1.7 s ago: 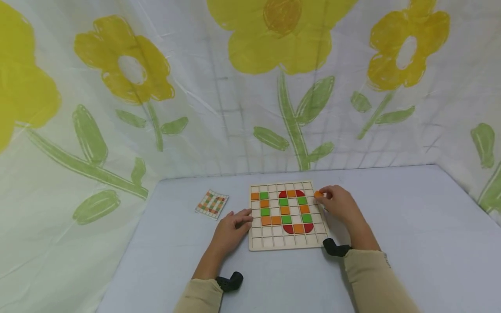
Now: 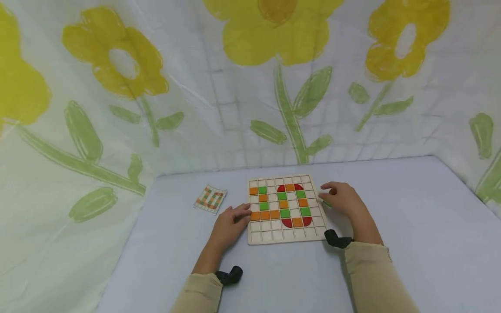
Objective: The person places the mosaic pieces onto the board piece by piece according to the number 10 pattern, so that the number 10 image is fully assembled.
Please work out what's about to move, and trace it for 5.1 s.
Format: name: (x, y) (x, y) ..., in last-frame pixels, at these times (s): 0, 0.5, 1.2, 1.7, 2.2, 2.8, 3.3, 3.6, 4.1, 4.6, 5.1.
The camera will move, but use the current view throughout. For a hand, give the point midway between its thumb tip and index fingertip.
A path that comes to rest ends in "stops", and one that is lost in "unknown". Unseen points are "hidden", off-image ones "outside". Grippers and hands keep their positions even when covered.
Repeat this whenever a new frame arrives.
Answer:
green square tile: (329, 200) (329, 199) (329, 195) (266, 222) stops
right hand: (316, 192) (323, 200) (324, 196) (263, 222) (270, 215) stops

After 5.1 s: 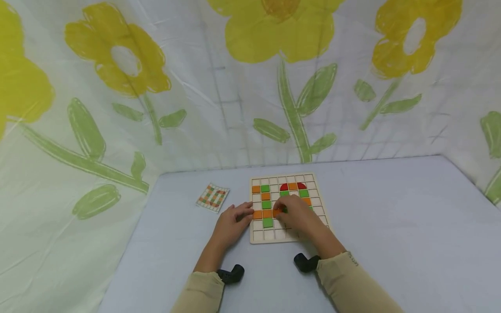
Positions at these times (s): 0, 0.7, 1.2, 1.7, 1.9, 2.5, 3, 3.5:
orange square tile: (258, 215) (258, 215) (256, 215) (257, 215) (257, 215) (257, 224) stops
right hand: (271, 214) (264, 215) (253, 218) (253, 215) (253, 215) (253, 224) (261, 213) unknown

